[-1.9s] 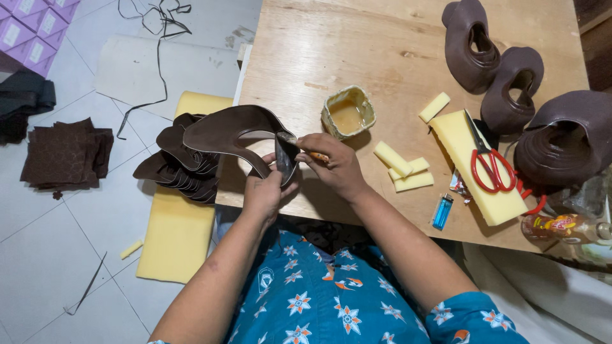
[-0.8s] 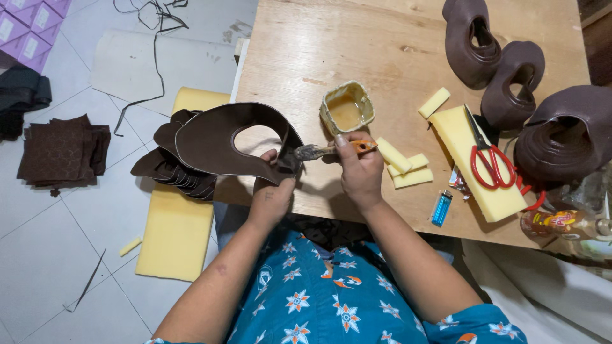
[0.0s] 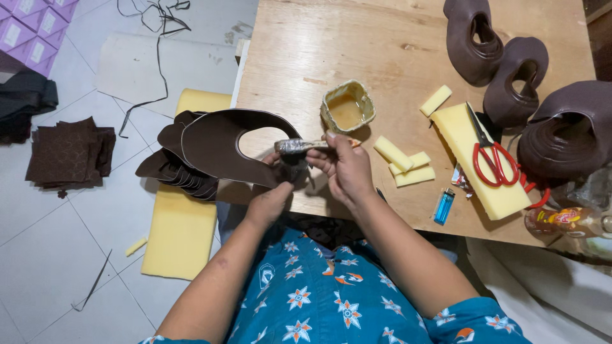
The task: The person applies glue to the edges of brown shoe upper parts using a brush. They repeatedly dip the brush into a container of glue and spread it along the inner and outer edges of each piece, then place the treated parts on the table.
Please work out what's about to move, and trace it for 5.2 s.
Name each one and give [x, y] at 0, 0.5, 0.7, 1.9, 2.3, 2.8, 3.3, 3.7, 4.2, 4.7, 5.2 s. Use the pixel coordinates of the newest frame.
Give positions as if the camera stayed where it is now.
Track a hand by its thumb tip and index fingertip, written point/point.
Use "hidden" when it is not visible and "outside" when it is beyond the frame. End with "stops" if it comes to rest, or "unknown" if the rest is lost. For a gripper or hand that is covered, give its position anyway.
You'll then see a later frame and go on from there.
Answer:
orange-handled glue brush: [318, 144] [368, 134] [359, 138] [391, 159] [422, 136] [469, 54] outside [478, 66] [492, 89] [388, 171] [364, 170]
brown leather shoe upper: [241, 145] [269, 145] [291, 138] [288, 143] [363, 101] [436, 4] outside stops
brown leather shoe upper: [472, 38] [472, 38] [472, 38] [472, 38] [472, 38] [472, 38] [472, 38] [469, 34] [474, 6] [302, 123] [283, 154]
left hand: [290, 183]/[280, 153] [297, 198]/[303, 149] [301, 202]/[312, 150] [300, 188]/[309, 155] [303, 161]/[307, 140] [300, 125]/[293, 126] [297, 132]/[291, 133] [297, 128]/[290, 129] [295, 112]/[289, 119] [309, 154]/[319, 132] [231, 164]/[218, 156]
right hand: [335, 134]/[327, 139] [342, 134]/[344, 125] [337, 141]/[345, 128] [374, 142]/[368, 138] [398, 120]/[398, 119] [458, 16]/[460, 25] outside [469, 83]/[480, 72] [469, 63]/[473, 58] [374, 139]/[364, 131] [338, 160]/[345, 144]

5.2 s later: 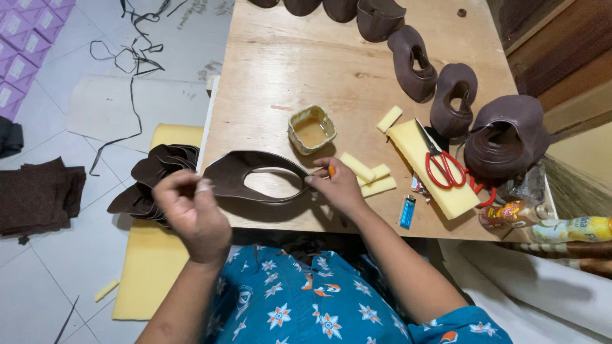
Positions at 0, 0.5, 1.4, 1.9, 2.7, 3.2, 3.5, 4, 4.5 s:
orange-handled glue brush: [335, 186] [335, 185] [332, 124] [334, 129] [289, 169] [289, 160] [287, 165] [324, 130] [335, 147]
brown leather shoe upper: [256, 177] [250, 190] stops
left hand: [205, 187]/[192, 180] [307, 177]/[295, 176] [282, 187]/[272, 165] [278, 181]/[261, 159] [277, 179]/[256, 157] [276, 180]/[255, 154] [276, 178]/[255, 153] [272, 181]/[251, 156] [278, 182]/[259, 156]
right hand: [310, 179]/[315, 165] [310, 172]/[313, 160] [325, 128]/[330, 120] [332, 131]/[335, 122] [282, 168]/[282, 158] [291, 163]/[290, 156] [289, 169]/[289, 161] [316, 128]/[323, 122] [338, 143]/[338, 141]

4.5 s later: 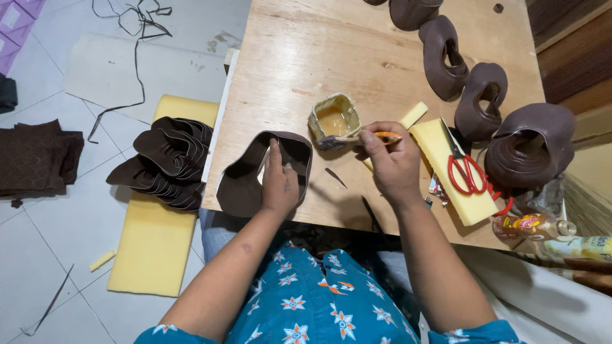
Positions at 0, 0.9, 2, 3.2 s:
orange-handled glue brush: [358, 140] [311, 145] [309, 153] [347, 118]
left hand: [288, 168]/[272, 140] [281, 163]/[279, 153] [276, 159]/[267, 158] [289, 164]/[295, 155]
right hand: [362, 137]/[361, 134] [315, 151]/[313, 142] [314, 158]/[316, 150] [341, 115]/[348, 110]

